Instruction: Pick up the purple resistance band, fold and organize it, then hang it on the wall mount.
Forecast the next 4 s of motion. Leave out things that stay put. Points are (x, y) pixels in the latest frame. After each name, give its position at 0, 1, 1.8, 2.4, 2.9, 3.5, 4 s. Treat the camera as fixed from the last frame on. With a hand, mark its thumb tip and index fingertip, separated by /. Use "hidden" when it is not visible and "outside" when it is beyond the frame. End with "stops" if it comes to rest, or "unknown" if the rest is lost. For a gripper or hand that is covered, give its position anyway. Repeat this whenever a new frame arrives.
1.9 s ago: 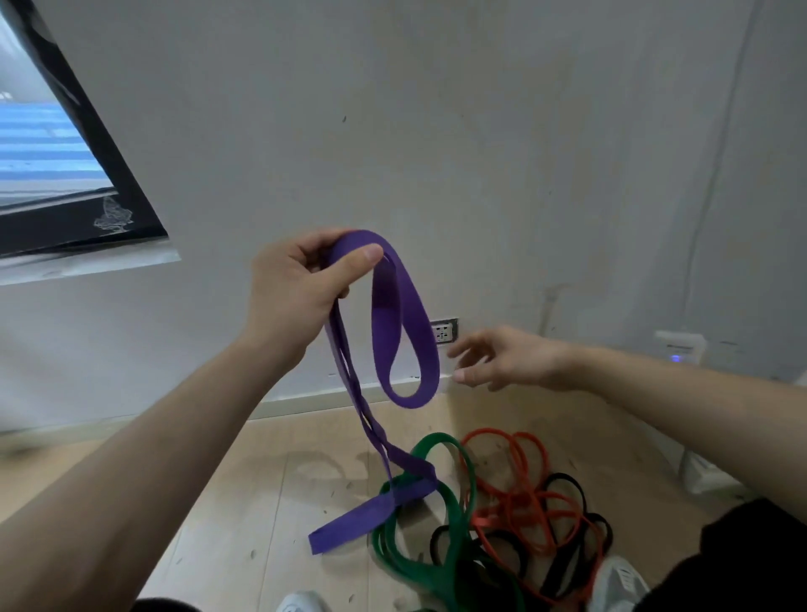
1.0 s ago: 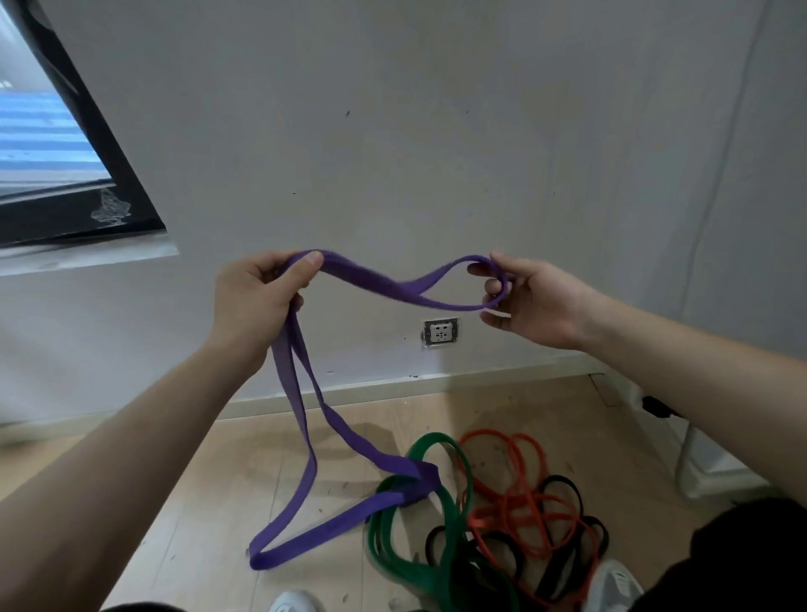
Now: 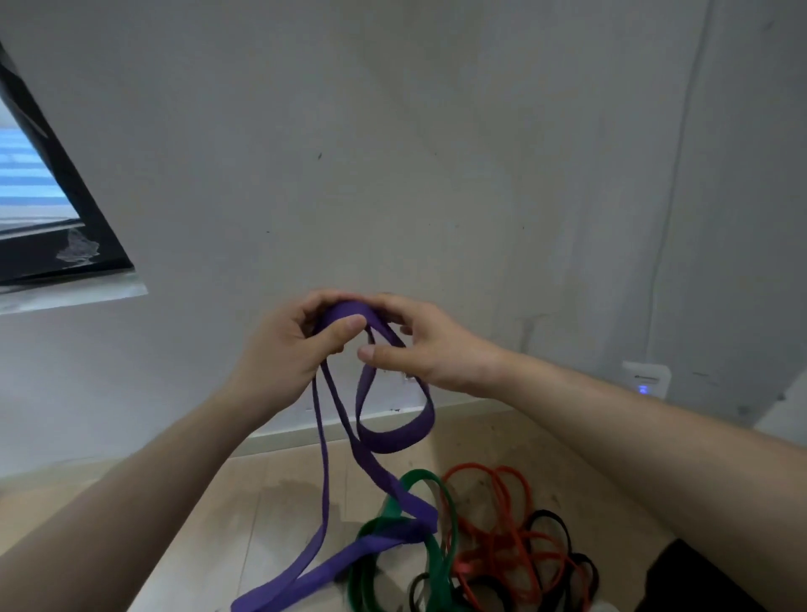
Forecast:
purple resistance band: (333, 385) (387, 362) (356, 362) (406, 279) (426, 258) (421, 292) (423, 284)
left hand: (359, 320)/(366, 300) (393, 401)/(390, 379) (398, 281)/(395, 281) (411, 351)/(409, 322) (401, 289)/(406, 266) (423, 331)/(416, 293) (446, 344)/(424, 287)
right hand: (362, 346)/(353, 305) (479, 249)/(472, 238) (428, 383)/(413, 352) (426, 279)/(426, 268) (459, 318)/(454, 305) (429, 310)/(432, 289) (434, 295)/(430, 267)

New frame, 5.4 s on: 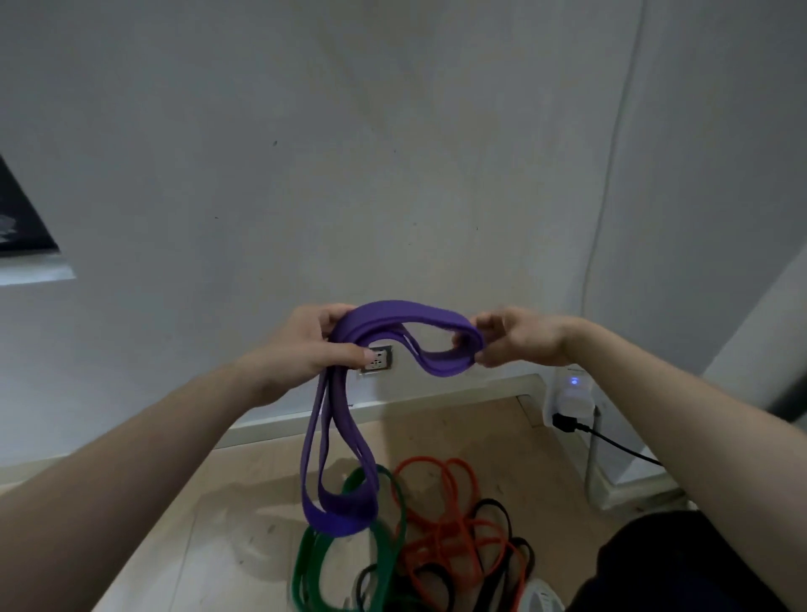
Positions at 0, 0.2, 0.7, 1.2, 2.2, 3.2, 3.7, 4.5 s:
purple resistance band: (363, 323) (363, 334) (374, 339) (378, 310) (368, 321) (361, 310) (371, 292) (348, 156)
left hand: (371, 363)/(380, 333) (374, 369)/(390, 341) (371, 390)/(378, 350) (402, 380)/(395, 342) (382, 345)/(373, 306) (348, 350)/(364, 308) (364, 337)/(372, 300) (310, 205)/(298, 187)
right hand: (478, 365)/(455, 347) (435, 365)/(413, 306) (382, 348)/(388, 326) (394, 293)/(399, 292) (384, 351)/(380, 333) (389, 315)/(393, 312) (386, 298)/(391, 297) (387, 175)/(408, 167)

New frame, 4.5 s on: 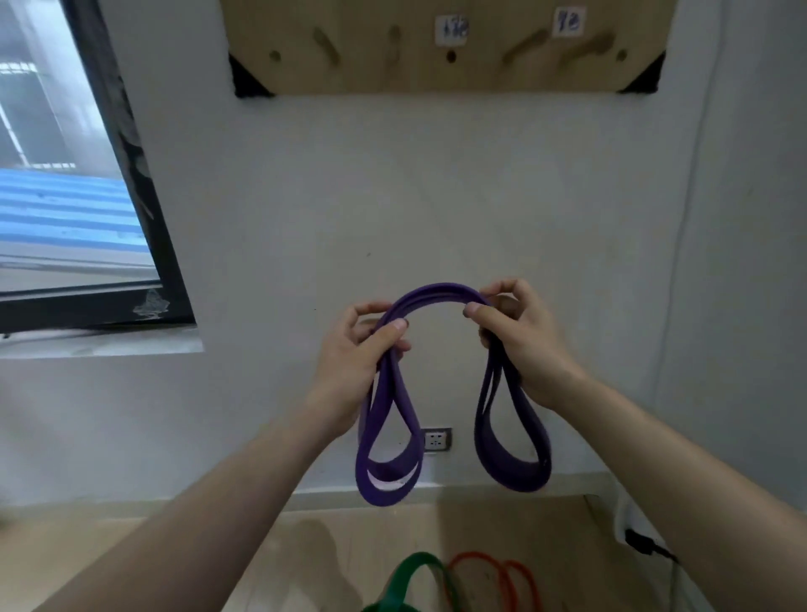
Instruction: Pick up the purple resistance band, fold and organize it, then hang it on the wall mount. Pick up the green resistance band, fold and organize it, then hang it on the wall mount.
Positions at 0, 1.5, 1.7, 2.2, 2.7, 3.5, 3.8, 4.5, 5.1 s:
purple resistance band: (435, 293) (321, 134) (322, 134) (335, 239) stops
green resistance band: (401, 580) (401, 580) (401, 580) (401, 580) (401, 580) outside outside outside (396, 599)
left hand: (401, 326)/(392, 310) (314, 104)/(308, 78) (314, 154)/(306, 114) (368, 441)/(371, 433) outside (395, 593)/(396, 555) (389, 435)/(395, 401) (400, 437)/(394, 401) (411, 417)/(405, 388)
right hand: (464, 305)/(481, 297) (330, 125)/(350, 67) (340, 149)/(351, 120) (444, 446)/(444, 443) outside (440, 607)/(425, 541) (406, 454)/(403, 447) (400, 446)/(390, 416) (440, 407)/(435, 391)

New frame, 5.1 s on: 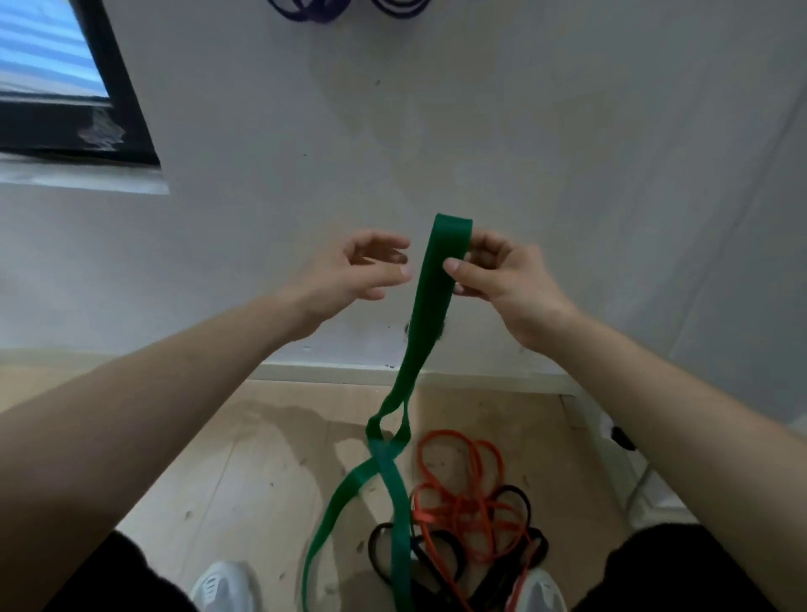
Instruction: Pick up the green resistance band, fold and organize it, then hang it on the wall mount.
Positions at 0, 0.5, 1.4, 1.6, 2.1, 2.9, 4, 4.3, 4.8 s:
green resistance band: (385, 448) (400, 439) (403, 412) (394, 418) (379, 437) (442, 408) (419, 369) (436, 404) (415, 398)
left hand: (416, 270)/(410, 243) (446, 279)/(453, 304) (411, 262)/(421, 268) (406, 259)/(402, 241) (386, 227)/(384, 230) (474, 300)/(477, 288) (408, 265)/(405, 259) (407, 302)/(409, 259) (390, 304)/(382, 301)
right hand: (449, 269)/(445, 249) (514, 231)/(493, 208) (504, 250)/(483, 263) (480, 264)/(487, 269) (442, 285)/(448, 271) (480, 230)/(480, 208) (432, 269)/(430, 260) (425, 313)/(414, 306) (398, 369)/(402, 328)

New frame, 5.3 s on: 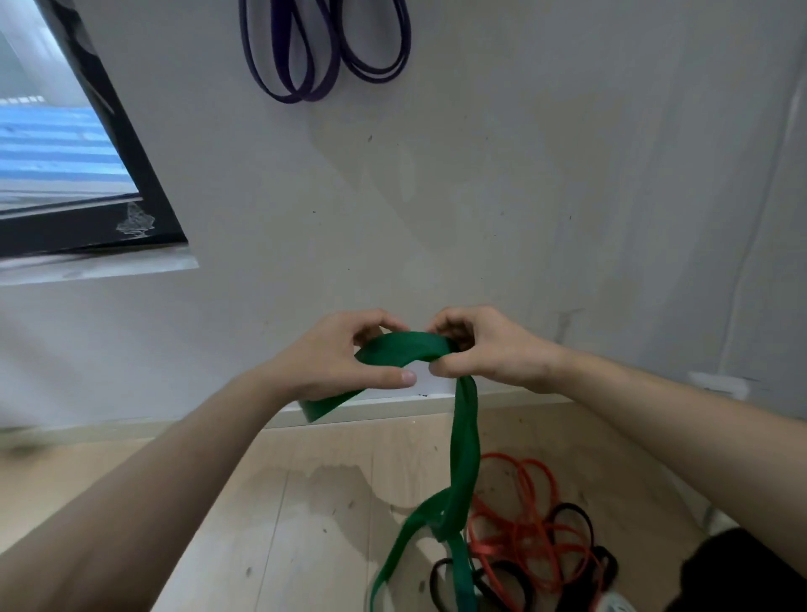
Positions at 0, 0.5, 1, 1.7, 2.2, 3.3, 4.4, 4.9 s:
green resistance band: (464, 435) (437, 426) (439, 422) (484, 376) (440, 403) (475, 354) (440, 314) (442, 302)
left hand: (412, 373)/(412, 336) (419, 333)/(411, 325) (406, 309)/(399, 300) (375, 367)/(364, 349) (433, 348)/(428, 328) (357, 331)/(352, 312) (386, 321)/(389, 298) (439, 336)/(434, 293)
right hand: (432, 369)/(426, 349) (424, 380)/(412, 353) (421, 390)/(411, 363) (456, 327)/(450, 304) (436, 379)/(429, 351) (458, 314)/(455, 285) (447, 352)/(444, 310) (454, 321)/(450, 290)

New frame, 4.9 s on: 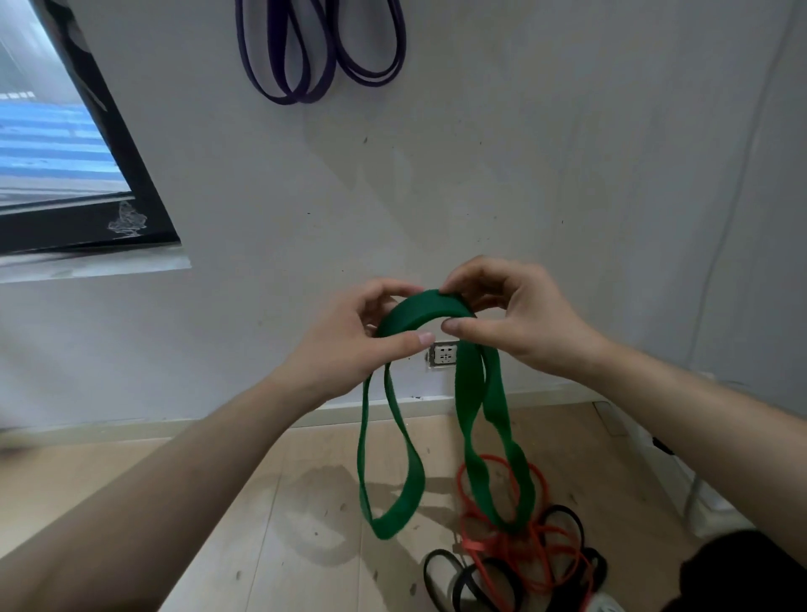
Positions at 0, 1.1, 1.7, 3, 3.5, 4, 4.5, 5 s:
green resistance band: (435, 304) (408, 298) (416, 322) (387, 269) (377, 273) (398, 307) (419, 311) (405, 288)
left hand: (432, 338)/(427, 295) (349, 321)/(358, 302) (433, 342)/(430, 319) (372, 279)/(382, 267) (346, 280)/(358, 267) (370, 355)/(371, 328) (436, 331)/(437, 313) (386, 291)/(396, 286)
right hand: (446, 323)/(443, 293) (454, 347)/(447, 310) (429, 360)/(426, 305) (397, 368)/(382, 332) (429, 353)/(424, 327) (458, 320)/(450, 294) (441, 364)/(425, 305) (445, 367)/(419, 348)

